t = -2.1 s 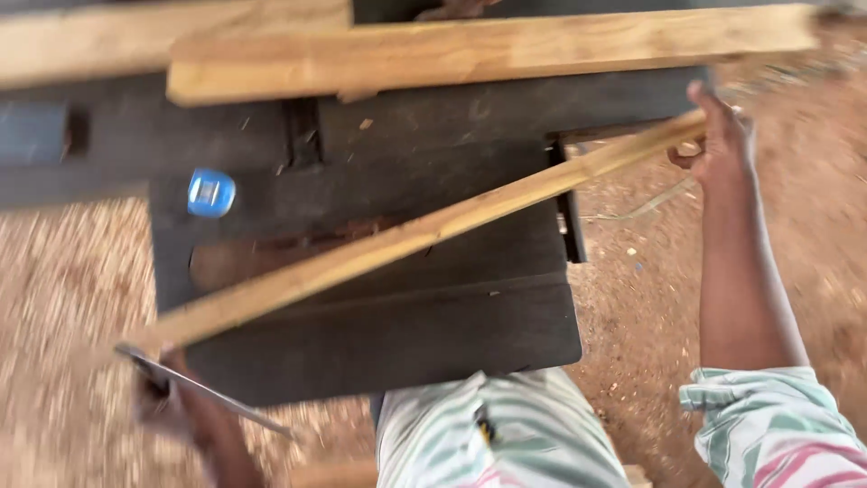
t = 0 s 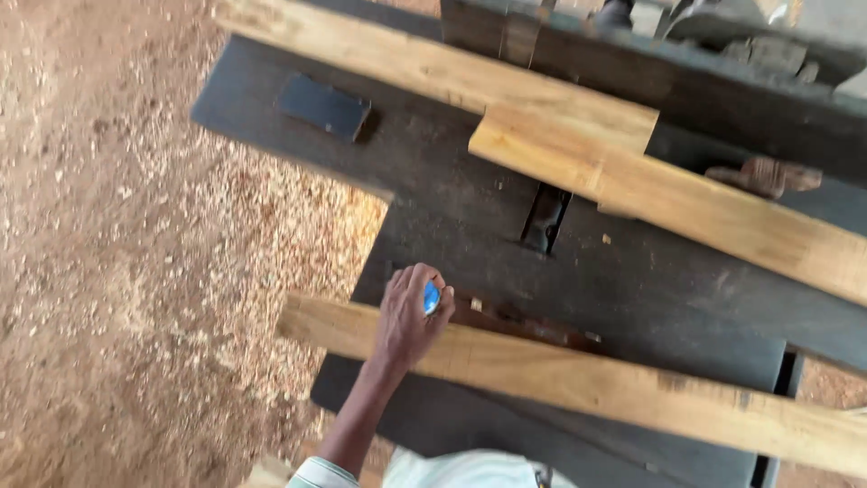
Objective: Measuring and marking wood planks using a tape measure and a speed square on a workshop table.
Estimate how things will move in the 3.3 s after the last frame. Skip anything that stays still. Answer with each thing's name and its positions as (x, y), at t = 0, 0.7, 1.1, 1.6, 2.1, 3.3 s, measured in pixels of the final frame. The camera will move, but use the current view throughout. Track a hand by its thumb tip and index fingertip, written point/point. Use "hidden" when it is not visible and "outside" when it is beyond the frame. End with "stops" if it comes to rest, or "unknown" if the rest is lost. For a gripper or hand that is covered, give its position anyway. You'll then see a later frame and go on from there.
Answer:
long wooden plank with dark marks: (596, 384) (558, 406) (561, 425) stops
blue tape measure: (431, 297) (356, 307) (506, 461) (368, 385) (422, 380) (422, 382)
yellow pencil: hidden (721, 467) (573, 470) outside outside outside
left hand: (445, 289)/(434, 279) (369, 305)/(361, 296) (516, 472)/(513, 422) (374, 373)/(372, 359) (419, 366)/(413, 354) (426, 373)/(419, 360)
right hand: (811, 282)/(812, 276) (708, 458)/(705, 455) (547, 454)/(544, 431) (782, 470)/(778, 462) (858, 453)/(861, 449) (866, 455)/(866, 449)

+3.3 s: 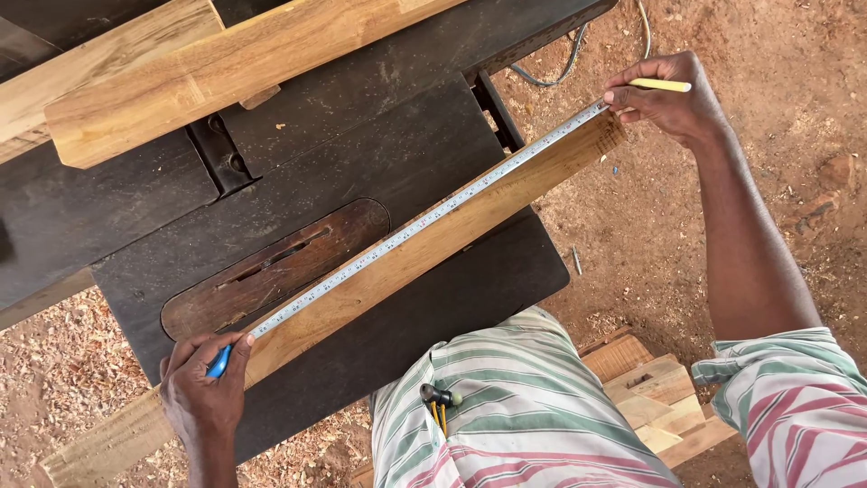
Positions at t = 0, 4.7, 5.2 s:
long wooden plank with dark marks: (339, 298) (339, 298) (468, 271)
blue tape measure: (219, 362) (169, 352) (167, 282)
left hand: (252, 344)/(238, 340) (236, 311)/(220, 307) (291, 286)/(225, 250)

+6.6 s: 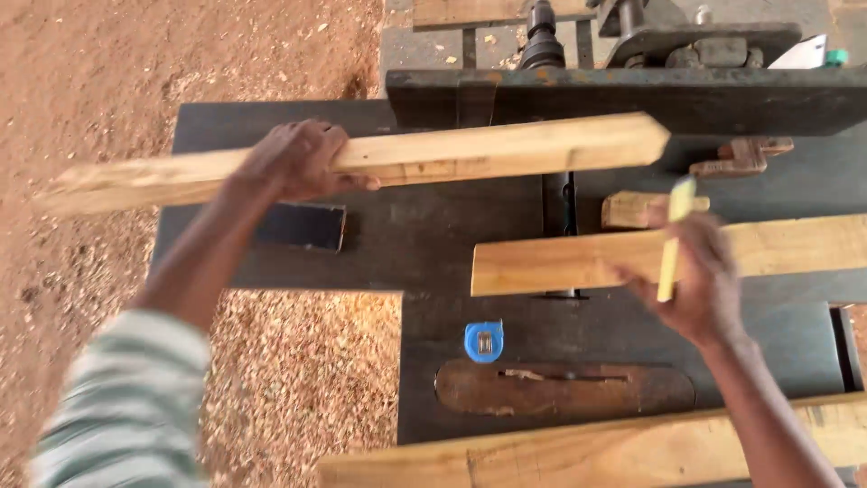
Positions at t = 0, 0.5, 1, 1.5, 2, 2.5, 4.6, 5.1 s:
long wooden plank with dark marks: (610, 454) (610, 454) (610, 454) (610, 454) (578, 407) (568, 449) (584, 462) outside
shorter pale wooden plank: (366, 161) (453, 332) (570, 342) (573, 341) (590, 316) (585, 355) (605, 404) (632, 426)
long golden wooden plank: (765, 248) (740, 251) stops
yellow pencil: (673, 241) (838, 261) outside (855, 314) outside outside outside outside
left hand: (370, 191)/(329, 167) (491, 296)/(482, 345) (594, 395)/(536, 329) (573, 352)/(547, 309) (317, 354)/(264, 343) (278, 395)/(270, 388) (227, 404)/(223, 405) (324, 327)/(312, 300)
right hand: (609, 278)/(645, 218) (777, 251)/(793, 224) (827, 331)/(834, 306) (818, 317)/(829, 314) unknown

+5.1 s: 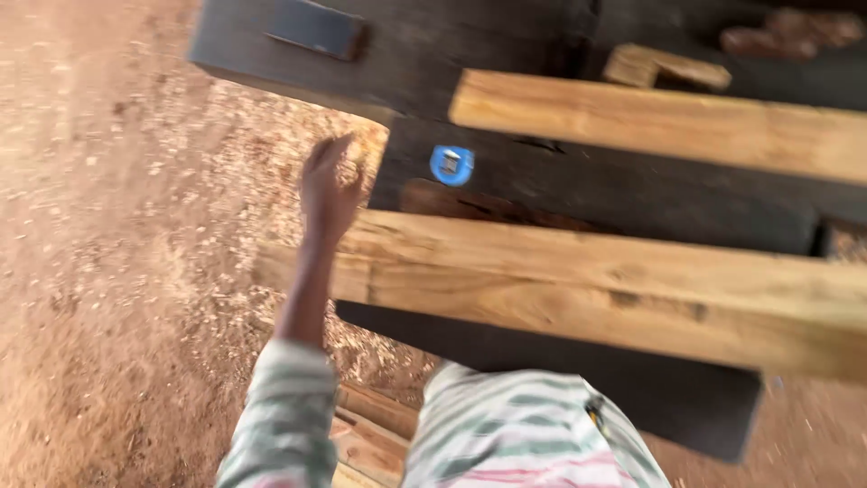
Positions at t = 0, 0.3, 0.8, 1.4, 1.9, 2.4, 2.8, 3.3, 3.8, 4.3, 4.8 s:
yellow pencil: outside outside outside outside outside (827, 272) outside outside outside outside outside
black metal try square: hidden hidden hidden outside outside (801, 322) (738, 283) (822, 288) (833, 287) (826, 294) (826, 292)
left hand: (352, 165)/(343, 137) (371, 51)/(362, 37) (558, 75)/(535, 57) (589, 278)/(583, 188) (562, 354)/(572, 224) (661, 292)/(658, 175) (740, 203)/(692, 192) (823, 274)/(803, 181) (825, 278)/(813, 179) (814, 283)/(813, 184) (821, 282)/(813, 185)

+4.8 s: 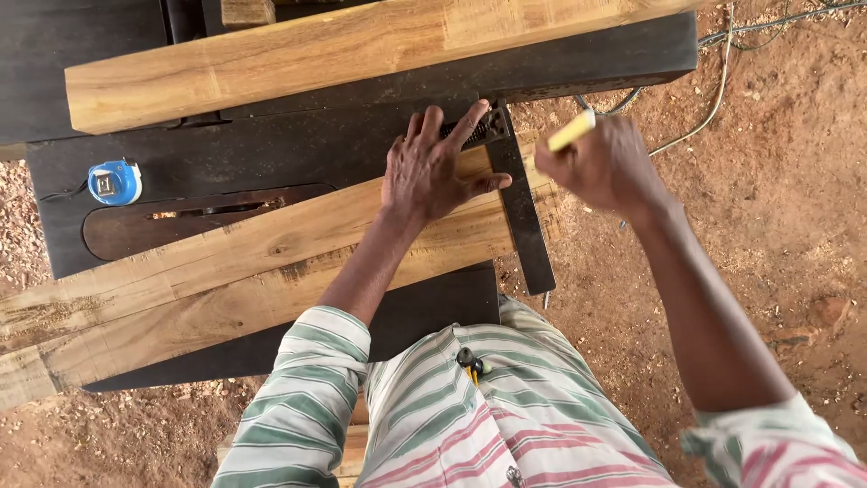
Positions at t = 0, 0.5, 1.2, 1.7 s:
yellow pencil: (570, 131) (579, 204) (705, 201) hidden
black metal try square: (519, 201) (521, 199) (427, 222) (157, 303)
left hand: (509, 194)/(481, 102) (509, 193)/(482, 102) (412, 188)/(380, 132) (128, 266)/(105, 227)
right hand: (539, 155)/(553, 161) (552, 200)/(547, 189) (669, 183)/(668, 175) unknown

